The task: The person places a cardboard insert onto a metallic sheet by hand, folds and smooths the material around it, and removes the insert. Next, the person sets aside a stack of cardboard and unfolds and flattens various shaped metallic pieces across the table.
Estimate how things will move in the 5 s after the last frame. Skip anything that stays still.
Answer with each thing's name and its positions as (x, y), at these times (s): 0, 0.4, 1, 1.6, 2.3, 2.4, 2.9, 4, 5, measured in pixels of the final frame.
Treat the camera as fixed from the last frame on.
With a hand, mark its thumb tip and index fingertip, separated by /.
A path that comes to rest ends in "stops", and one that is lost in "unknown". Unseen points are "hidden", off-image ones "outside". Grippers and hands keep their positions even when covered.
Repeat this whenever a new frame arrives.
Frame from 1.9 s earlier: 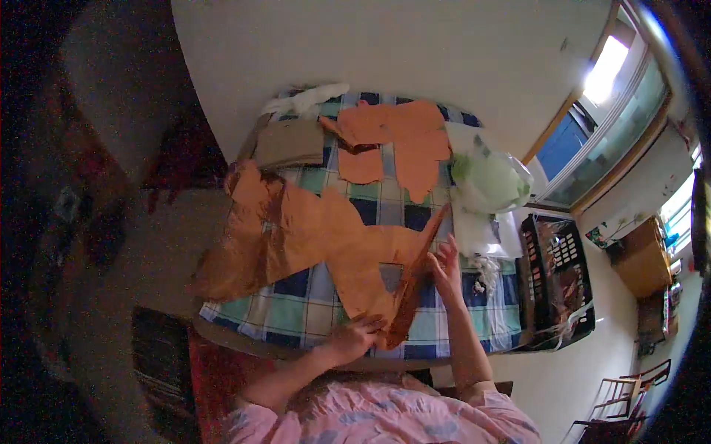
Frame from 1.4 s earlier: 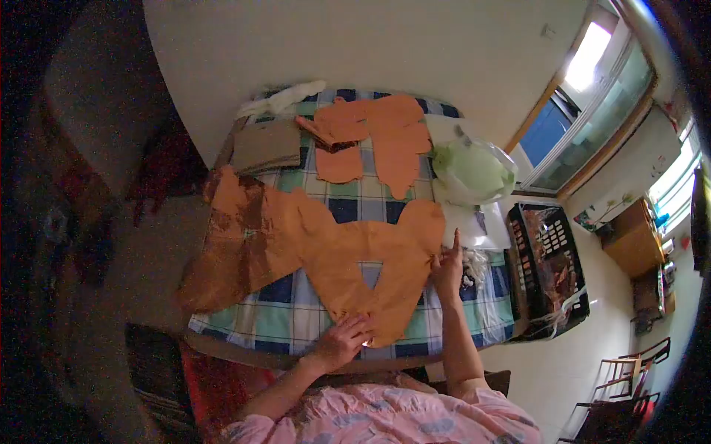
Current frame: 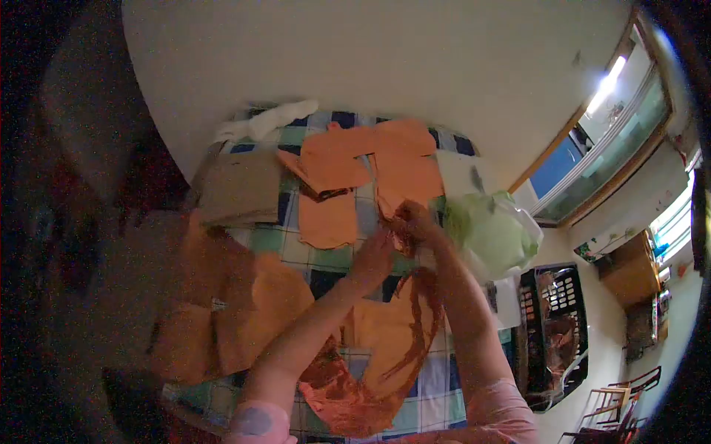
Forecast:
wide shaped copper foil piece: (407, 183) (407, 182) (404, 179) (399, 175) (423, 149) (434, 144) (423, 166) (514, 205) (369, 387)
left hand: (388, 258)/(390, 237) (394, 248)/(388, 225) (393, 202)/(392, 214) (391, 206)/(385, 209) (379, 198)/(382, 199) (374, 193)/(380, 195) (394, 190)/(394, 179) (447, 240)/(487, 263) (339, 312)/(331, 311)
right hand: (390, 220)/(397, 216) (401, 205)/(403, 209) (408, 224)/(401, 216) (401, 222)/(402, 219) (521, 131)/(520, 127) (544, 125)/(542, 120) (479, 129)/(471, 130) (567, 243)/(566, 225) (378, 438)/(376, 423)

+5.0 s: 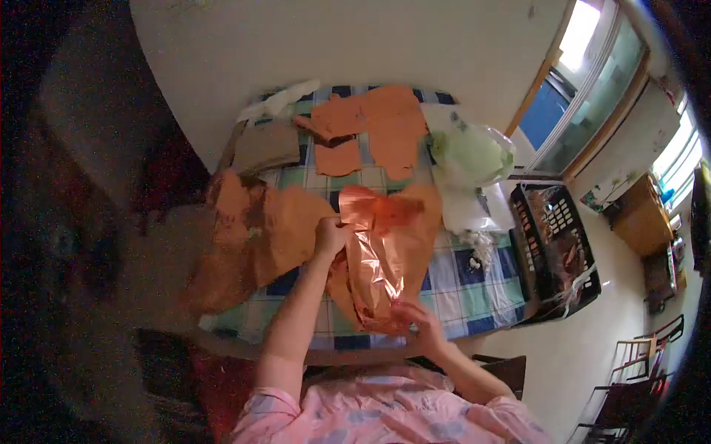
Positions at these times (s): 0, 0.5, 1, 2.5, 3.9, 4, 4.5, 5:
left hand: (352, 223)/(346, 226) (342, 230)/(333, 214) (343, 290)/(341, 274) (367, 300)/(366, 279) (339, 216)/(339, 201) (340, 204)/(340, 190) (334, 174)/(335, 168) (330, 160)/(330, 154)
right hand: (397, 327)/(392, 308) (391, 284)/(387, 266) (395, 280)/(391, 262) (403, 243)/(406, 225) (387, 180)/(384, 169) (393, 169)/(393, 166) (363, 163)/(358, 152) (343, 159)/(344, 159)

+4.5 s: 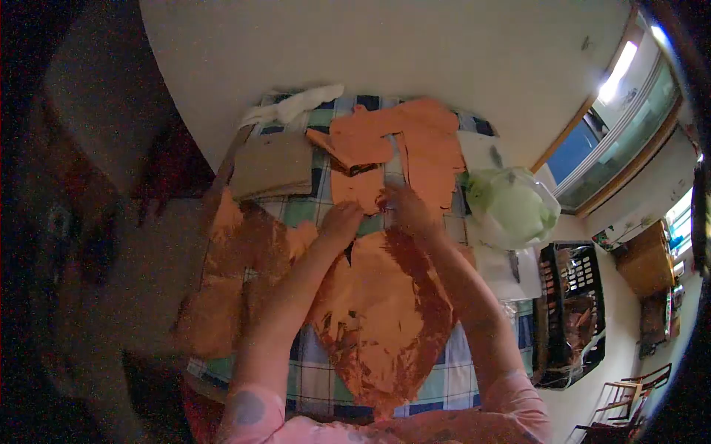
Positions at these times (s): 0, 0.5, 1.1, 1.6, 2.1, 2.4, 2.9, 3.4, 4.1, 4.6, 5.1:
long narrow copper foil piece: (357, 164) (360, 168) (361, 168) (361, 167) (362, 167) (363, 155) (421, 96) (423, 209) (423, 229) (422, 222) (416, 305)
left hand: (358, 220)/(360, 212) (355, 196)/(355, 189) (360, 217)/(360, 212) (359, 204)/(357, 206) (358, 193)/(355, 191) (358, 220)/(359, 207) (359, 206)/(351, 181) (408, 196)/(405, 170) (432, 223)/(434, 196) (434, 220)/(422, 222) (414, 368)/(431, 349)
right hand: (393, 209)/(388, 195) (370, 202)/(372, 201) (380, 203)/(376, 197) (373, 206)/(370, 199) (374, 200)/(377, 199) (413, 132)/(408, 132) (480, 45)/(467, 34) (505, 117)/(492, 110) (502, 160)/(504, 149) (446, 311)/(439, 290) (452, 241)/(448, 229)

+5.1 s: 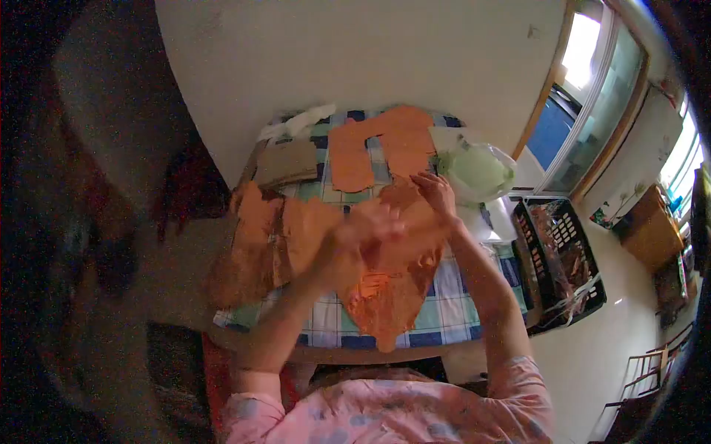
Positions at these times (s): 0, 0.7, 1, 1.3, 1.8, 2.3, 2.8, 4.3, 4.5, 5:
long narrow copper foil piece: (398, 244) (399, 259) (397, 265) (395, 262) (402, 260) (404, 257) (403, 259) (402, 256) (403, 251) (406, 248)
left hand: (387, 246)/(397, 226) (377, 309)/(387, 300) (369, 304)/(387, 296) (362, 299)/(367, 277) (397, 291)/(401, 265) (397, 289)/(403, 265) (394, 296)/(400, 274) (395, 261)/(399, 244) stops
right hand: (420, 188)/(416, 178) (427, 270)/(423, 250) (426, 262)/(422, 248) (425, 265)/(424, 249) (422, 265)/(424, 249) (420, 266)/(423, 248) (423, 264)/(426, 248) (406, 283)/(401, 262) (411, 271)/(407, 252) (424, 198)/(425, 192)

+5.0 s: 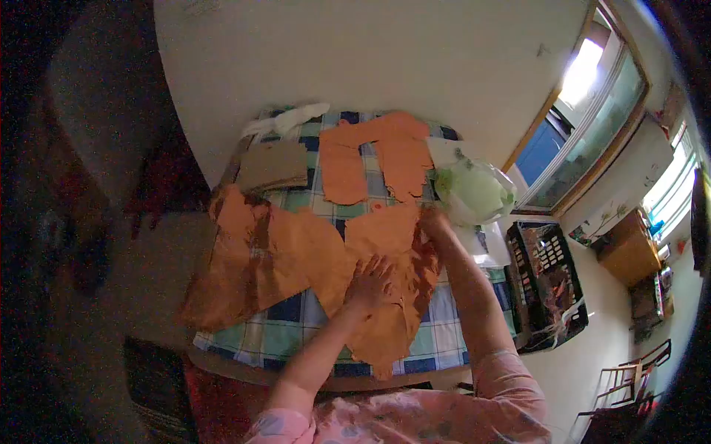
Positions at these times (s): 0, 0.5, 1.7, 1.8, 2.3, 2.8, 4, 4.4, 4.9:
long narrow copper foil piece: (400, 266) (396, 261) (386, 255) (392, 254) (385, 255) (381, 255) (385, 260) stops
left hand: (387, 281)/(391, 261) (389, 282)/(392, 260) (388, 282)/(392, 261) (390, 283)/(393, 262) (389, 283)/(393, 263) (390, 281)/(391, 260) (392, 284)/(390, 262) (397, 255)/(397, 246) (393, 225)/(391, 212)
right hand: (420, 216)/(421, 210) (413, 229)/(412, 225) (394, 254)/(394, 243) (409, 238)/(412, 231) (410, 221)/(406, 222) (392, 257)/(388, 242) (397, 265)/(393, 249) (392, 271)/(391, 260) (396, 269)/(393, 253)

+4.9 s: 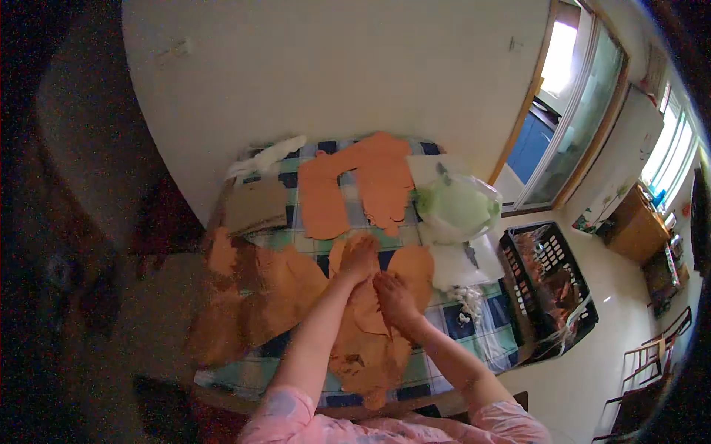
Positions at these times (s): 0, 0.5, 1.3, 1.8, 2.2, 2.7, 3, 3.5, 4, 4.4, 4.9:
left hand: (375, 255)/(373, 241) (373, 299)/(369, 278) (370, 305)/(366, 280) (371, 304)/(365, 276) (367, 294)/(361, 278) (372, 291)/(377, 275) (369, 291)/(375, 273) (371, 290)/(376, 273) (371, 288)/(376, 273) (372, 289)/(376, 273) (349, 282)/(346, 270)
right hand: (380, 299)/(376, 283) (382, 300)/(377, 282) (409, 289)/(409, 279) (379, 313)/(373, 294) (379, 317)/(372, 298) (380, 317)/(373, 300) (383, 317)/(375, 300) (403, 353)/(391, 350) (412, 379)/(398, 379) (408, 350)/(394, 345) (378, 294)/(374, 276)

